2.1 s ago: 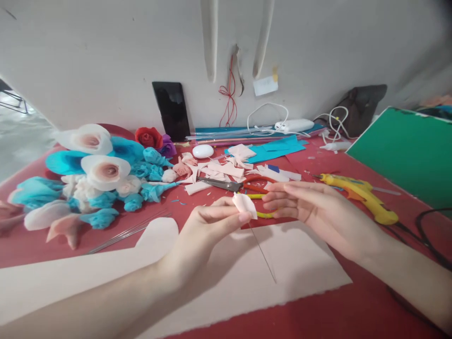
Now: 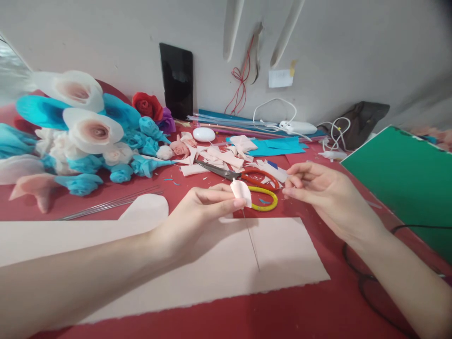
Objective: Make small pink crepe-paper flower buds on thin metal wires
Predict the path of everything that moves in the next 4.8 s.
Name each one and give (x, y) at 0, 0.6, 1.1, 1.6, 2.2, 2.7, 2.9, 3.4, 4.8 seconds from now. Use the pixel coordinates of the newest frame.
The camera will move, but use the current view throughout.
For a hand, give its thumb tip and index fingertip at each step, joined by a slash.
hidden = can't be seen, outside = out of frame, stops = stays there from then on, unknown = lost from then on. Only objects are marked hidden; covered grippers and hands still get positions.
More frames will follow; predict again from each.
pink crepe-paper bud on a thin wire: (242, 194) (242, 193) (242, 194) (242, 193) (271, 225) (273, 231) (273, 229) (273, 232) (285, 245)
left hand: (249, 200)/(247, 210) (249, 201)/(247, 212) (248, 201)/(247, 209) (249, 198)/(248, 213) (282, 243)/(284, 264) (288, 254)/(279, 258) (288, 253)/(281, 259) (290, 249)/(288, 262) (292, 261)/(297, 260)
right hand: (282, 190)/(286, 176) (287, 184)/(287, 179) (280, 187)/(283, 173) (291, 184)/(282, 172) (266, 250)/(263, 273) (264, 258)/(282, 297) (262, 255)/(279, 298) (264, 251)/(277, 290) (273, 257)/(273, 299)

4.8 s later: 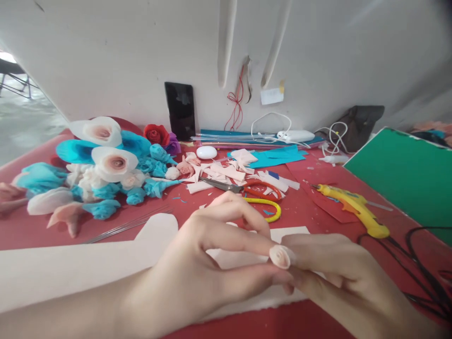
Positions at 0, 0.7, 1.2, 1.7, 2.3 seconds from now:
pink crepe-paper bud on a thin wire: (282, 256) (270, 247) (269, 255) (264, 264) (263, 262)
left hand: (287, 271)/(293, 269) (284, 262)/(292, 268) (277, 267)/(286, 271) (273, 269)/(278, 275) (265, 267)/(272, 274)
right hand: (272, 268)/(276, 308) (270, 269)/(295, 300) (279, 270)/(293, 300) (276, 277)/(279, 306) (278, 277)/(279, 302)

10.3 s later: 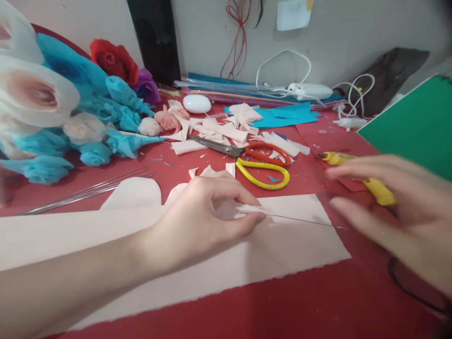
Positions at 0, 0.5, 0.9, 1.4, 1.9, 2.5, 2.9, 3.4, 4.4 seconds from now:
left hand: (261, 212)/(259, 217) (262, 215)/(262, 220) (263, 217)/(264, 222) (265, 219)/(264, 223) (265, 214)/(263, 220) (260, 215)/(268, 214) (262, 227)/(270, 220) (267, 233)/(271, 232) (262, 227)/(274, 207)
right hand: (335, 195)/(331, 176) (274, 214)/(273, 216) (271, 213)/(273, 217) (277, 210)/(276, 220) (282, 213)/(274, 216) (275, 213)/(266, 222) (265, 220)/(268, 243) (268, 224)/(270, 249) (267, 228)/(273, 252)

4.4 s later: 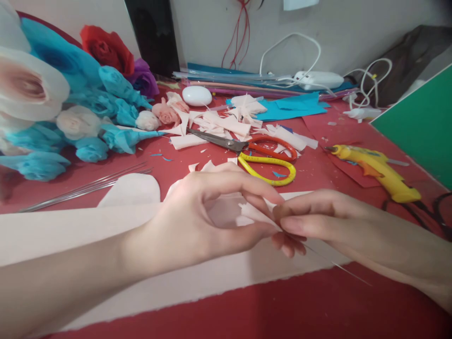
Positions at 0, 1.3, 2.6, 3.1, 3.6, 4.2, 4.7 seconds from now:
pink crepe-paper bud on a thin wire: (258, 215) (259, 205) (292, 165) (283, 183) (302, 151) (297, 154) (287, 174)
left hand: (266, 227)/(280, 205) (269, 223)/(276, 190) (262, 188)/(267, 199) (287, 212)/(299, 230) (271, 188)/(275, 200) (274, 184)/(278, 190) (300, 211)/(301, 222)
right hand: (272, 228)/(279, 255) (269, 222)/(279, 248) (295, 190)/(300, 230) (283, 206)/(298, 251) (307, 182)/(300, 214) (302, 184)/(298, 225) (293, 203)/(306, 244)

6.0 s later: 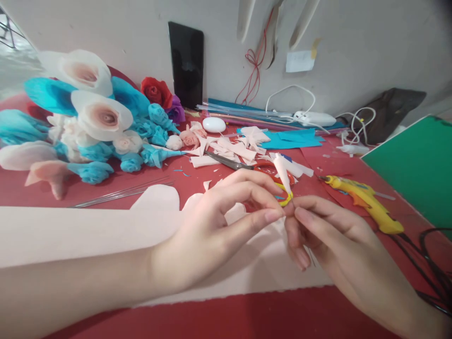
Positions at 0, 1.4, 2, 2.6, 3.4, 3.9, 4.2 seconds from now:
pink crepe-paper bud on a thin wire: (282, 173) (270, 189) (274, 184) (270, 187) hidden hidden (318, 168)
left hand: (278, 210)/(281, 222) (276, 208)/(275, 219) (278, 209)/(275, 213) (276, 210)/(271, 220) (261, 195)/(266, 202) (268, 203)/(275, 192) (274, 211)/(273, 205)
right hand: (293, 211)/(287, 221) (284, 224)/(276, 235) (283, 222)/(274, 232) (281, 220)/(275, 232) unknown

